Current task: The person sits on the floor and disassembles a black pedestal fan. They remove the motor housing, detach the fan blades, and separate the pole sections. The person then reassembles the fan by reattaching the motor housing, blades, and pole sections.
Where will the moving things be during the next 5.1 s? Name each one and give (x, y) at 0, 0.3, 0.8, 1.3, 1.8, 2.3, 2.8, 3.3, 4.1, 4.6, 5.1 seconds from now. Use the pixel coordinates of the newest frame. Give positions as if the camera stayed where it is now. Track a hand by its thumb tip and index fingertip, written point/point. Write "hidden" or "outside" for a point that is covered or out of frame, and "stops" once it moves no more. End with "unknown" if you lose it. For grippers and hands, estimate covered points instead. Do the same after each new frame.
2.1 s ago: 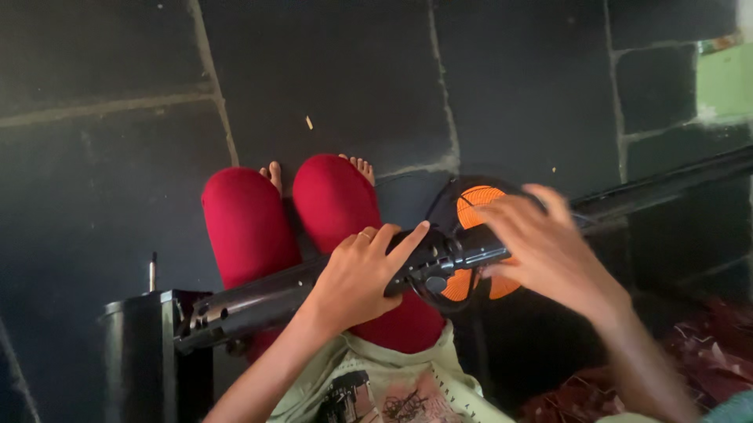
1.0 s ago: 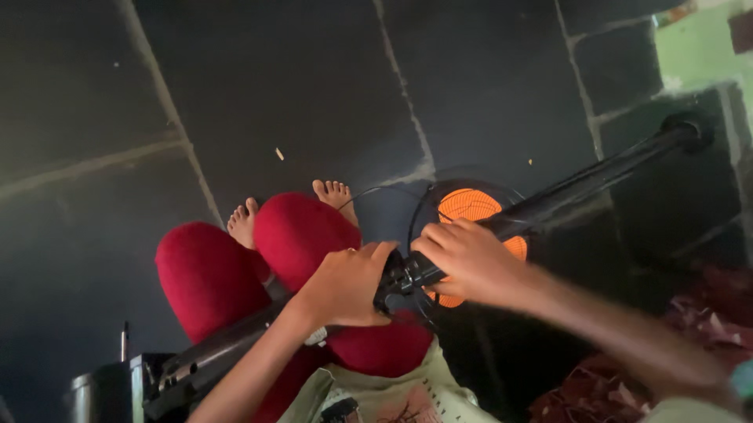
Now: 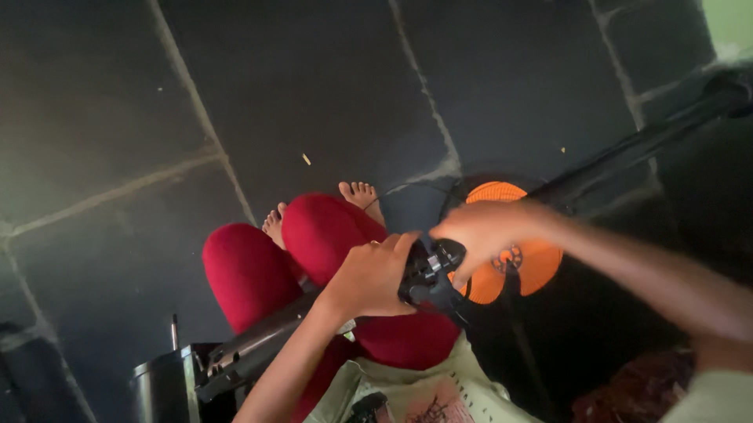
black fan motor housing with neck: (247, 350) (256, 350) (257, 346) (253, 343) (255, 345) (262, 355) (269, 350) (280, 343) (294, 334) (294, 336) (311, 304)
black fan pole with metal tip: (594, 172) (597, 159) (574, 164) (566, 178) (585, 185) (529, 233) (519, 253) (516, 270) (572, 260) (519, 248) (484, 180)
left hand: (413, 304)/(416, 232) (409, 296)/(411, 228) (420, 300)/(411, 226) (414, 309)/(411, 233) (413, 303)/(418, 231) (398, 330)/(417, 246) (399, 322)/(412, 241) (405, 319)/(419, 241) (406, 312)/(420, 230) (415, 308)/(427, 232) (416, 295)/(428, 218)
right hand: (463, 288)/(453, 254) (458, 257)/(449, 240) (448, 234)/(447, 223) (459, 281)/(443, 244) (459, 248)/(455, 239) (496, 228)/(515, 213) (485, 250)/(501, 242) (479, 272)/(497, 256) (645, 233)/(649, 232) (497, 207)/(501, 198) (463, 174)/(485, 157)

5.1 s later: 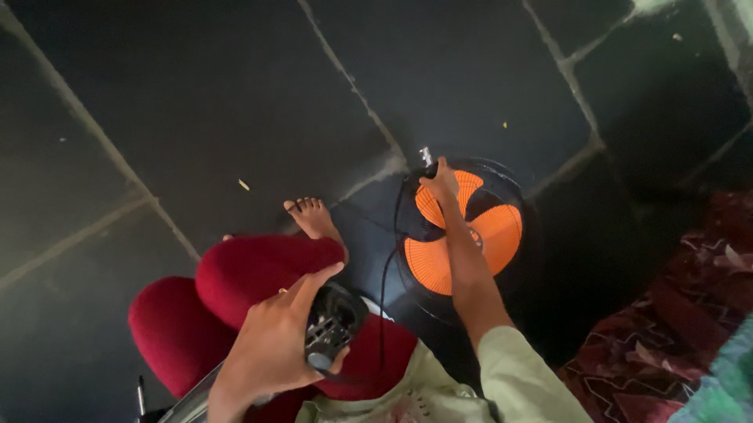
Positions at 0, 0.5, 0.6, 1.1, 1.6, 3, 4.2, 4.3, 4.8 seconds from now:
black fan motor housing with neck: (202, 397) (200, 408) outside outside outside outside outside outside outside
black fan pole with metal tip: (435, 180) (436, 179) (436, 186) (447, 240) stops
left hand: (336, 352)/(339, 263) (346, 354)/(341, 262) (346, 353)/(337, 264) (349, 355)/(336, 271) (348, 361)/(330, 287) outside outside outside outside
right hand: (414, 176)/(435, 154) (422, 179)/(441, 158) (425, 185)/(443, 165) (407, 240)/(406, 237) (334, 384)/(340, 355) outside outside outside outside

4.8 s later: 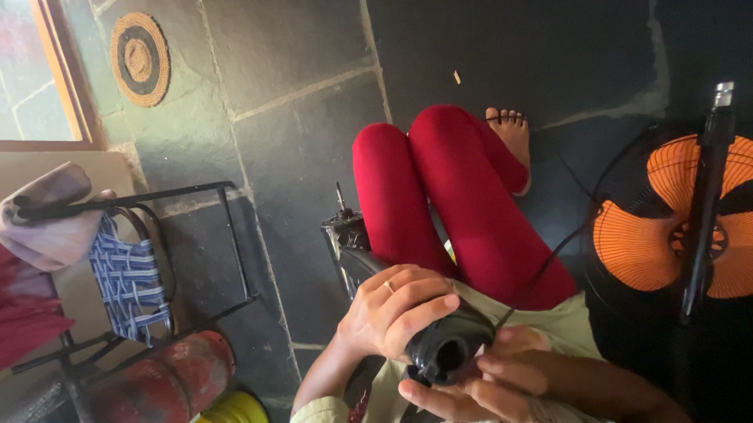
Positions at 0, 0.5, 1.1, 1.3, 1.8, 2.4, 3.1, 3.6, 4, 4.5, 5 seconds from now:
black fan motor housing with neck: (362, 268) (363, 270) (364, 265) (351, 268) (372, 257) (374, 249) (390, 263) (391, 251) (388, 250) (396, 268) (506, 168)
left hand: (451, 341)/(451, 293) (450, 346)/(447, 289) (482, 316)/(499, 241) (494, 287)/(527, 202) (544, 243)/(560, 135) (557, 249)/(569, 161) (269, 299)/(305, 282) (299, 260)/(333, 246) (297, 266)/(322, 242) (252, 314)/(275, 247) (363, 174)/(392, 123)
right hand: (420, 367)/(403, 392) (434, 370)/(418, 385) (433, 339)/(445, 345) (472, 325)/(514, 272) (560, 169)/(566, 132) (587, 183)/(591, 155) (573, 177)/(568, 151) (576, 176)/(558, 160) (570, 176)/(544, 170) (661, 146)/(627, 155) outside

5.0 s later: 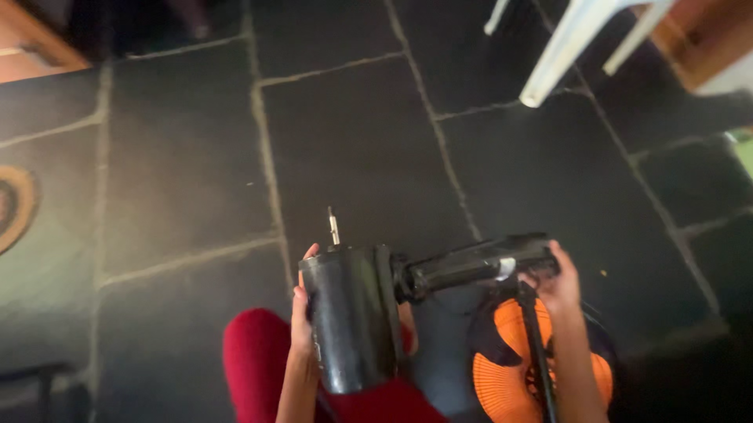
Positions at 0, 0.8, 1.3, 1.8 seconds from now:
black fan motor housing with neck: (400, 288) (419, 285) (431, 278) (478, 256)
left hand: (298, 286)/(315, 250) (403, 257)/(377, 251) (424, 253)/(394, 244) (474, 229)/(454, 215)
right hand: (554, 246)/(542, 248) (475, 257)/(467, 255) (474, 267)/(478, 264) (454, 290)/(511, 258)

